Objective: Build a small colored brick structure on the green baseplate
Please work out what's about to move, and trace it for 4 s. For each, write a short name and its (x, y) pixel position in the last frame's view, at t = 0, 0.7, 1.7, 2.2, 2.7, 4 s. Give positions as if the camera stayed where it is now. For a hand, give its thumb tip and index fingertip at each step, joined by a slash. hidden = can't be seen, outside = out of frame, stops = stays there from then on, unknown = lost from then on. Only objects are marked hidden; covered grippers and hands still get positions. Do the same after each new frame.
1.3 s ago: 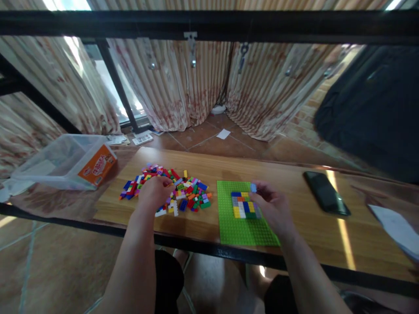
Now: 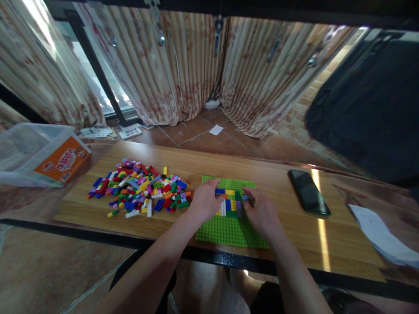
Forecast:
small light blue brick: (245, 198) (230, 191) (196, 196) hidden hidden hidden
red brick piece: hidden hidden (85, 187) (87, 186) (90, 186) (96, 184)
left hand: (221, 196)/(220, 182) (215, 190)/(219, 182) (163, 163)/(166, 157) (99, 193)/(95, 180) (102, 192)/(102, 180) (98, 188)/(98, 177)
right hand: (247, 200)/(240, 189) (232, 193)/(227, 186) (196, 198)/(196, 193) (193, 200)/(193, 196) (190, 201)/(190, 198) (203, 196)/(201, 195)

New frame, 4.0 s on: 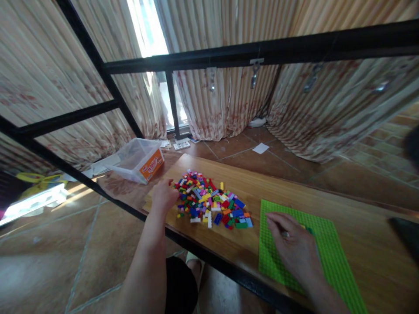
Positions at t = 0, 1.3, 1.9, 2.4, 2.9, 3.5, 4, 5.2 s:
blue and white brick piece: hidden (275, 207) (273, 211) (276, 211) (291, 217) (291, 222) hidden (221, 194)
red brick piece: (175, 186) (270, 221) (270, 225) (271, 222) (277, 220) (275, 221) (279, 220) hidden
left hand: (173, 189)/(173, 180) (271, 210)/(269, 215) (275, 213)/(272, 220) (274, 212)/(272, 219) (275, 217)/(276, 215) (267, 205)/(265, 215) (268, 201)/(263, 214) (202, 185)/(198, 189)
right hand: (271, 221)/(265, 218) (276, 208)/(273, 210) (276, 212)/(272, 216) (284, 207)/(278, 214) (292, 210)/(284, 212) (272, 208)/(272, 217) (275, 208)/(276, 218) (216, 196)/(215, 193)

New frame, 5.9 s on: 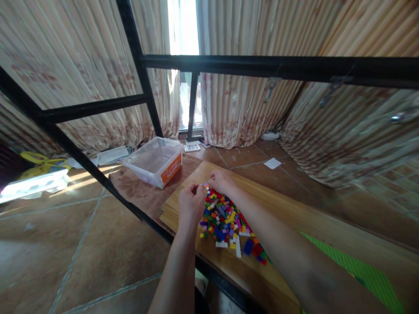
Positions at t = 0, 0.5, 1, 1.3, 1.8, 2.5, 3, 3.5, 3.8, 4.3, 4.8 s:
magenta and yellow brick cluster: hidden hidden (266, 214) (274, 217) (293, 223) (298, 229) (302, 233) (301, 234) (301, 234) (301, 235) (285, 226)
left hand: (203, 186)/(206, 193) (223, 188)/(222, 187) (273, 209)/(264, 214) (284, 213)/(274, 219) (300, 216)/(288, 223) (303, 220)/(294, 227) (300, 215)/(296, 221) (297, 223)/(292, 217) (296, 223)/(293, 218) (278, 215)/(273, 211) (256, 232)/(264, 234)
right hand: (210, 182)/(208, 179) (219, 187)/(217, 181) (272, 217)/(266, 210) (280, 215)/(274, 213) (302, 220)/(292, 219) (301, 220)/(292, 224) (304, 220)/(299, 224) (304, 220)/(293, 225) (306, 222)/(293, 226) (298, 220)/(297, 222) (288, 209)/(280, 210)

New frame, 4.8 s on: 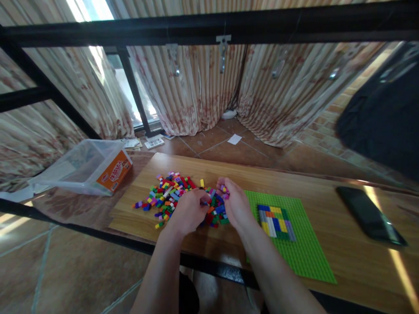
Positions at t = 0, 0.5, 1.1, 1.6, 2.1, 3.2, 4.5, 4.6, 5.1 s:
red, black and white brick cluster: hidden hidden hidden hidden hidden (217, 192) (226, 198) (223, 199) (211, 191)
left hand: (205, 206)/(211, 205) (200, 208)/(208, 208) (143, 196)/(146, 186) (171, 185)/(167, 182) (169, 185)/(170, 178) (219, 191)/(218, 192) (214, 193)/(210, 188) (208, 193)/(205, 187) (194, 194)/(198, 191)
right hand: (225, 178)/(220, 180) (221, 179)/(213, 182) (225, 185)/(223, 187) (222, 189)/(222, 189) (221, 188)/(221, 189) (221, 187)/(218, 186) (225, 185)/(219, 187) (221, 184)/(217, 186) (208, 192)/(201, 184)

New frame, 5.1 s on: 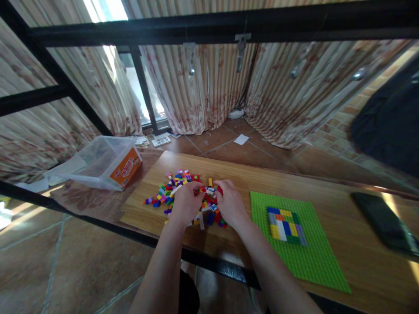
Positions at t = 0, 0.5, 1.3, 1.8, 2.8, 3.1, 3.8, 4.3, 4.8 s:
small orange and pink brick piece: hidden hidden hidden hidden (222, 181) (232, 185) (232, 188) (233, 190) hidden
left hand: (203, 193)/(206, 190) (201, 193)/(202, 186) (185, 179)/(187, 179) (182, 177)/(187, 170) (220, 178)/(215, 174) (237, 188)/(233, 186) (236, 189)/(233, 187) (237, 190)/(234, 190) (218, 196)/(223, 199)
right hand: (217, 191)/(209, 183) (213, 193)/(206, 187) (226, 189)/(220, 189) (227, 190)/(220, 190) (233, 185)/(228, 185) (237, 184)/(235, 185) (235, 184)/(233, 188) (234, 186)/(234, 193) (228, 194)/(225, 197)

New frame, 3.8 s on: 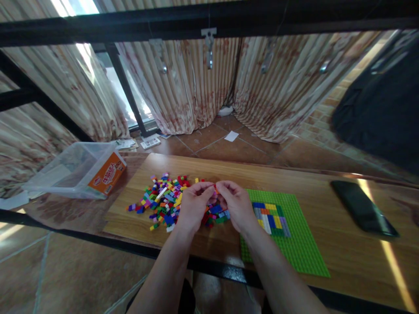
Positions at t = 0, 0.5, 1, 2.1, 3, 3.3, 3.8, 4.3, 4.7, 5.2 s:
left hand: (218, 188)/(217, 187) (219, 190)/(217, 189) (203, 197)/(208, 199) (167, 180)/(171, 179) (163, 186)/(165, 186) (167, 187)/(166, 185) (160, 184)/(164, 184) (204, 194)/(211, 194) (210, 190)/(210, 191) (201, 194)/(205, 196)
right hand: (217, 183)/(216, 187) (216, 186)/(217, 192) (214, 194)/(212, 197) (219, 198)/(214, 193) (216, 194)/(213, 194) (217, 193)/(212, 193) (217, 193)/(213, 193) (209, 187)/(206, 189) (210, 189)/(208, 190) (213, 191)/(208, 190)

